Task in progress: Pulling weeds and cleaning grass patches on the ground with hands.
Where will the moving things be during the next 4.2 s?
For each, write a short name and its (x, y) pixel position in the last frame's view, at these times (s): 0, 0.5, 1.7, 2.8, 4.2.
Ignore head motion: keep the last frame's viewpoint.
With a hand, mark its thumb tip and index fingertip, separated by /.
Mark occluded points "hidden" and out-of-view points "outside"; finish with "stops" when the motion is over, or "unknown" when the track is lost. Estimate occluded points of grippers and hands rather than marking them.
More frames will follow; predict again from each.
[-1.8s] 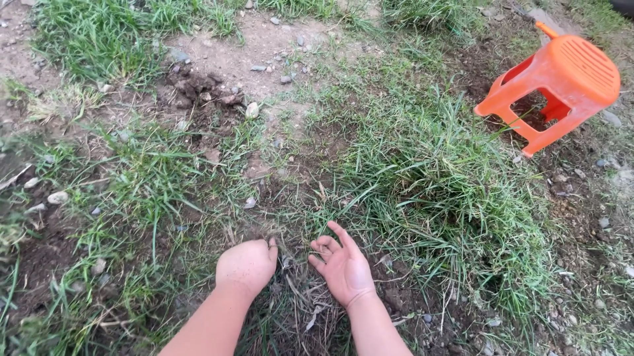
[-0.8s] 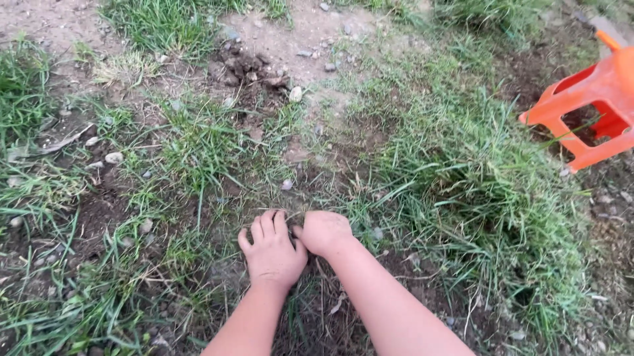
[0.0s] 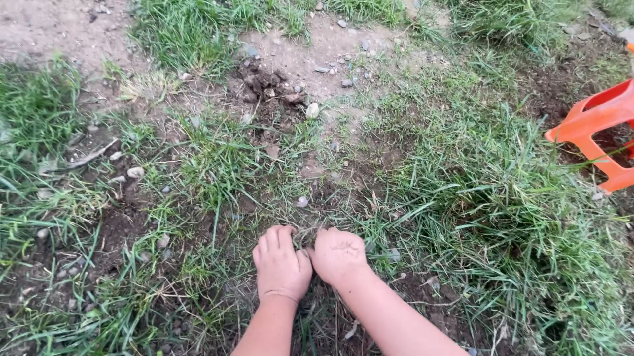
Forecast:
muddy clump of weeds: (306, 236) (316, 244) (324, 257) (279, 250) (350, 239)
left hand: (300, 250)/(290, 228) (299, 253)/(288, 231) (314, 269)/(313, 237) (287, 249)/(277, 236) (330, 253)/(335, 228)
right hand: (308, 248)/(324, 240) (311, 251)/(324, 252) (320, 243)/(322, 253) (286, 241)/(292, 235) (400, 209)/(380, 232)

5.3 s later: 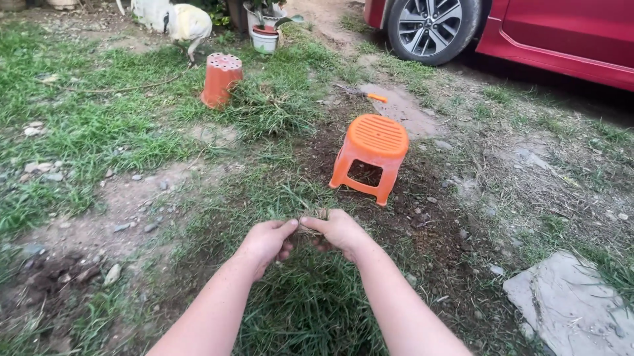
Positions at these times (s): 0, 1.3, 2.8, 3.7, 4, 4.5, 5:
left hand: (295, 223)/(296, 227) (272, 209)/(268, 212) (131, 240)/(127, 226) outside outside outside outside
right hand: (302, 224)/(304, 225) (292, 207)/(298, 203) (211, 224)/(219, 220) outside outside outside outside

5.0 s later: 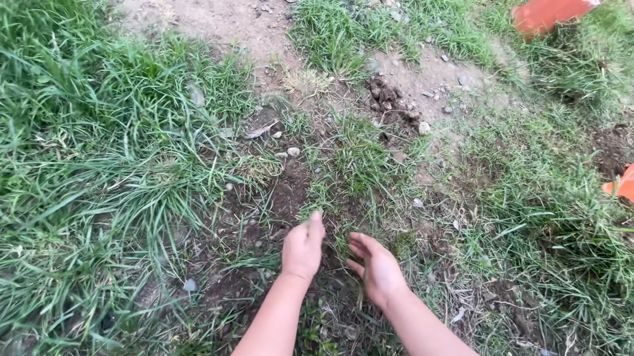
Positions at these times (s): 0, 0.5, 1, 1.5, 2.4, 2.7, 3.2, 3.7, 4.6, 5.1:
handful of green grass: hidden (362, 252) (349, 240) (374, 239) (385, 205) hidden hidden hidden (373, 218) (257, 246)
left hand: (320, 214)/(324, 236) (257, 213)/(277, 231) (338, 228)/(333, 206) (331, 229)/(327, 203) (358, 231)/(357, 201) (359, 221)/(353, 186) (359, 217)/(347, 183) (357, 217)/(345, 185) (339, 214)/(333, 194) (245, 307)/(213, 281)
right hand: (366, 234)/(353, 231) (353, 246)/(350, 243) (342, 241)/(343, 244) (372, 238)/(376, 248) (386, 209)/(390, 213) (373, 213)/(389, 202) (385, 186)/(406, 178) (413, 188)/(411, 197) (371, 191)/(364, 202) (228, 281)/(264, 256)

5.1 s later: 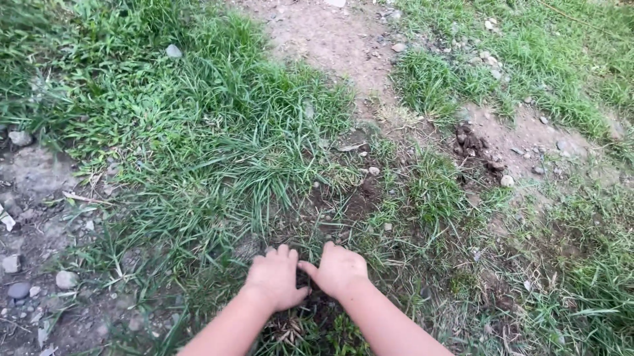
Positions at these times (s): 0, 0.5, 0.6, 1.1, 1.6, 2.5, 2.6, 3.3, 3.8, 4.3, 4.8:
handful of green grass: (329, 244) (335, 243) (312, 253) (320, 246) (277, 241) (267, 241) (266, 238) (233, 201) (267, 158) (291, 159) (259, 134)
left hand: (309, 290)/(288, 261) (243, 262)/(234, 248) (221, 269)/(187, 243) (227, 280)/(210, 263) (183, 246)/(198, 270) (130, 198)/(140, 212) (73, 210)/(96, 225) (132, 163)/(142, 163) (192, 151)/(173, 138) (193, 149)/(179, 144) (190, 160)/(167, 147)
right hand: (300, 265)/(331, 256) (327, 234)/(326, 243) (299, 247)/(323, 256) (309, 244)/(307, 249) (263, 228)/(261, 233) (252, 213)/(252, 221) (251, 212)/(251, 221) (229, 175)/(227, 189) (262, 141)/(259, 148) (282, 148)/(297, 150) (227, 107)/(242, 106)

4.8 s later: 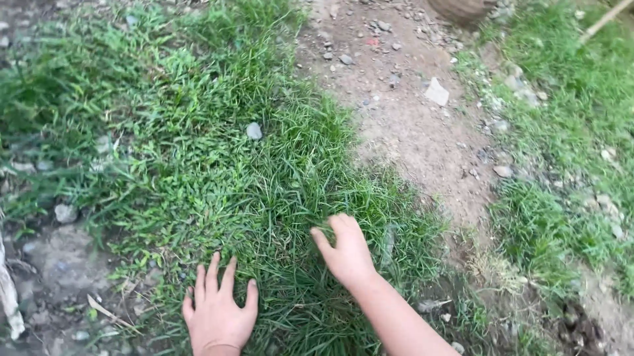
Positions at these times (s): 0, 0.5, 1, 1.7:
handful of green grass: (332, 249) (303, 212) (305, 220) (364, 225)
right hand: (312, 233)/(327, 230) (287, 214)/(296, 216) (292, 217)/(300, 222) (343, 222)/(356, 223)

